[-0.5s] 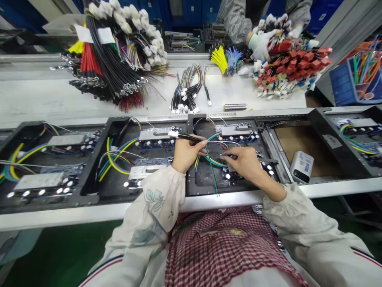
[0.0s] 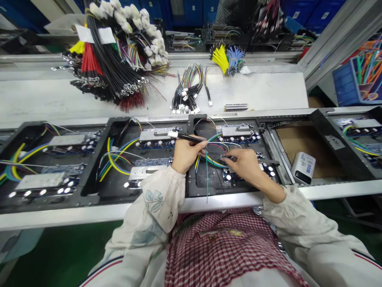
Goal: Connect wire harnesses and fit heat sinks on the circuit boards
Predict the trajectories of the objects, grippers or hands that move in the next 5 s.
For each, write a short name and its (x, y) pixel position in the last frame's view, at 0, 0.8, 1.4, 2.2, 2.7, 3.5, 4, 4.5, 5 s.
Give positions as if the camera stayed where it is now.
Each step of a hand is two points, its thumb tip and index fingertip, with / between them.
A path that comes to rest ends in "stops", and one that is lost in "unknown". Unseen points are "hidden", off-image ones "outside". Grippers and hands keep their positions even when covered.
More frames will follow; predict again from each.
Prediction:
black fixture tray with two circuit boards: (230, 155) (230, 155) (230, 155) (230, 155) (230, 155) (230, 155) (230, 155) (195, 154) (148, 153)
black fixture tray with two circuit boards: (359, 142) (359, 142) (359, 142) (359, 142) (359, 142) (376, 145) (328, 143) (312, 143) (278, 149)
black-sleeved wire harness with white connector: (195, 140) (197, 143) (197, 142) (199, 146) (208, 157) (220, 157) (220, 157) (220, 157) hidden
left hand: (208, 143)/(206, 141) (209, 145)/(208, 144) (210, 145)/(207, 144) (210, 145)/(205, 148) (207, 160)/(210, 162) (212, 161)/(212, 168) (205, 171)/(207, 172) unknown
right hand: (223, 158)/(223, 157) (221, 155)/(221, 154) (222, 154)/(221, 154) (221, 156)/(221, 156) (221, 159)/(221, 156) (343, 153)/(352, 158) (286, 159)/(288, 165) (274, 160)/(275, 168) (239, 174)/(244, 173)

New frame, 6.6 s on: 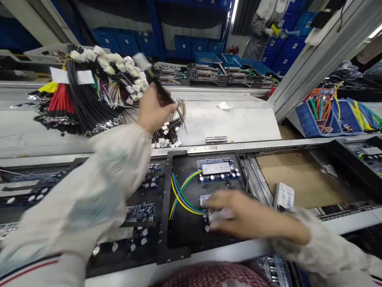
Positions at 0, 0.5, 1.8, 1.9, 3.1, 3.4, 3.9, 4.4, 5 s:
short wire harness with small white connector: (162, 92) (186, 149) (176, 150) (176, 150) (178, 146) stops
left hand: (178, 106)/(172, 94) (196, 159)/(194, 156) (181, 153)/(179, 150) (181, 153)/(179, 150) (185, 150)/(184, 149) stops
right hand: (209, 219)/(200, 203) (196, 170)/(202, 174) (196, 159)/(197, 159) (196, 159)/(197, 159) (197, 163)/(198, 164) (199, 162)/(201, 162) (207, 161)/(209, 164) stops

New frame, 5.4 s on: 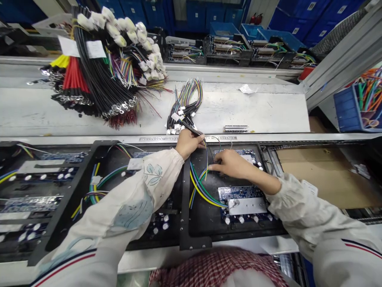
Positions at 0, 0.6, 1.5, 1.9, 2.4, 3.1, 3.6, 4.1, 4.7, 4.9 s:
short wire harness with small white connector: (196, 133) (198, 134) (197, 134) (198, 135) (198, 135) (200, 138) (207, 147) (198, 150) stops
black-sleeved wire harness with white connector: hidden hidden hidden hidden hidden hidden hidden hidden (193, 92) (163, 96)
left hand: (205, 137)/(204, 137) (207, 139)/(205, 138) (206, 138)/(205, 137) (206, 139)/(205, 139) (206, 140)/(205, 140) (207, 142)/(206, 143) (204, 152)/(205, 155) (195, 109)/(194, 113) (199, 92)/(197, 98) (188, 113)/(185, 103)
right hand: (212, 167)/(219, 170) (217, 152)/(217, 150) (213, 165)/(216, 166) (216, 151)/(218, 151) (217, 153)/(219, 152) (217, 152)/(218, 152) (216, 153)/(217, 151) (208, 143)/(208, 140) (264, 167)/(258, 164) (291, 178)/(281, 173)

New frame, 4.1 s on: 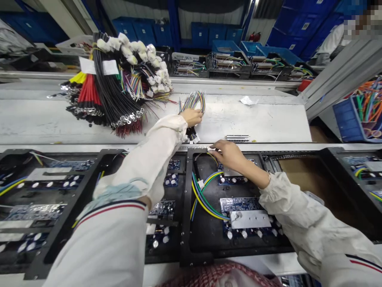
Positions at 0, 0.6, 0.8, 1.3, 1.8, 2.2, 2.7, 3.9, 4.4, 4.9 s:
black-sleeved wire harness with white connector: hidden (195, 105) (170, 113) (197, 195) (193, 187) (193, 187) (195, 193) (195, 188) (197, 195) (197, 196)
left hand: (198, 119)/(197, 123) (201, 105)/(200, 110) (192, 128)/(189, 118) (212, 206)/(204, 195) (206, 204)/(197, 193) (205, 202)/(197, 193) (211, 204)/(203, 196) (209, 202)/(200, 194) (211, 204)/(202, 195) (212, 203)/(205, 197)
right hand: (210, 152)/(211, 150) (266, 178)/(260, 175) (294, 191)/(284, 184) (234, 234)/(236, 237) (225, 203)/(225, 202) (225, 204)/(226, 204) (222, 223)/(225, 222) (224, 204)/(226, 202) (210, 227)/(214, 230) (224, 237)/(226, 237)

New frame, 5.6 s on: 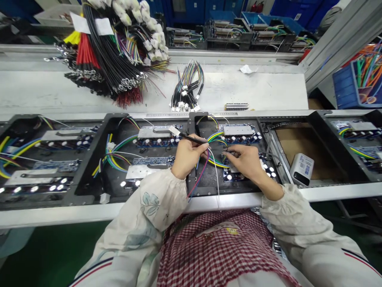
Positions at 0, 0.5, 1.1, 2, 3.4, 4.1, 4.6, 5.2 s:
black-sleeved wire harness with white connector: (198, 142) (199, 142) (201, 140) (203, 141) (201, 145) (202, 143) (207, 143) (213, 147)
black hold-down clamp arm: hidden hidden hidden hidden hidden hidden (272, 155) (264, 152)
left hand: (211, 145)/(206, 143) (212, 144)/(206, 142) (211, 141)/(203, 141) (210, 143)/(205, 141) (210, 147)/(208, 146) (207, 149)/(207, 149) (206, 157)/(210, 158) (236, 171)/(235, 167)
right hand: (224, 153)/(223, 152) (225, 155)/(223, 154) (233, 173)/(233, 178) (231, 160)/(235, 159) (225, 161)/(228, 158) (224, 157)/(225, 158) (226, 158)/(226, 158) (256, 148)/(255, 148)

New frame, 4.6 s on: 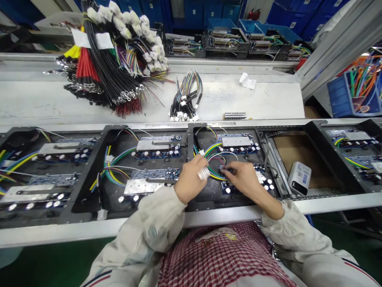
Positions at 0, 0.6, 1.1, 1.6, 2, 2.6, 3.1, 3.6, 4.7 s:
black fixture tray with two circuit boards: (232, 165) (232, 165) (232, 165) (232, 165) (232, 165) (232, 165) (226, 163) (202, 157) (168, 164)
black fixture tray with two circuit boards: (358, 153) (358, 153) (358, 153) (358, 153) (357, 151) (312, 158) (302, 154) (272, 159) (256, 163)
black-sleeved wire harness with white connector: (206, 163) (212, 167) (212, 167) (212, 167) hidden hidden hidden hidden hidden
black hold-down clamp arm: (270, 169) (262, 165) (261, 173) stops
black hold-down clamp arm: hidden hidden (264, 148) (241, 143) hidden hidden hidden (205, 144) (205, 144)
left hand: (205, 171)/(209, 172) (235, 186)/(234, 181) (231, 168)/(241, 167) (223, 149)/(232, 150) (266, 145)/(277, 145) (284, 164)/(279, 163) (275, 164)/(272, 163) (248, 161)/(251, 163) (233, 183)/(247, 182)
right hand: (225, 171)/(225, 171) (254, 160)/(254, 159) (268, 167)/(264, 166) (234, 141)/(236, 141) (344, 166)/(348, 173) (279, 174)/(285, 182) (273, 172)/(276, 177) (335, 167)/(321, 166) (298, 170)/(289, 169)

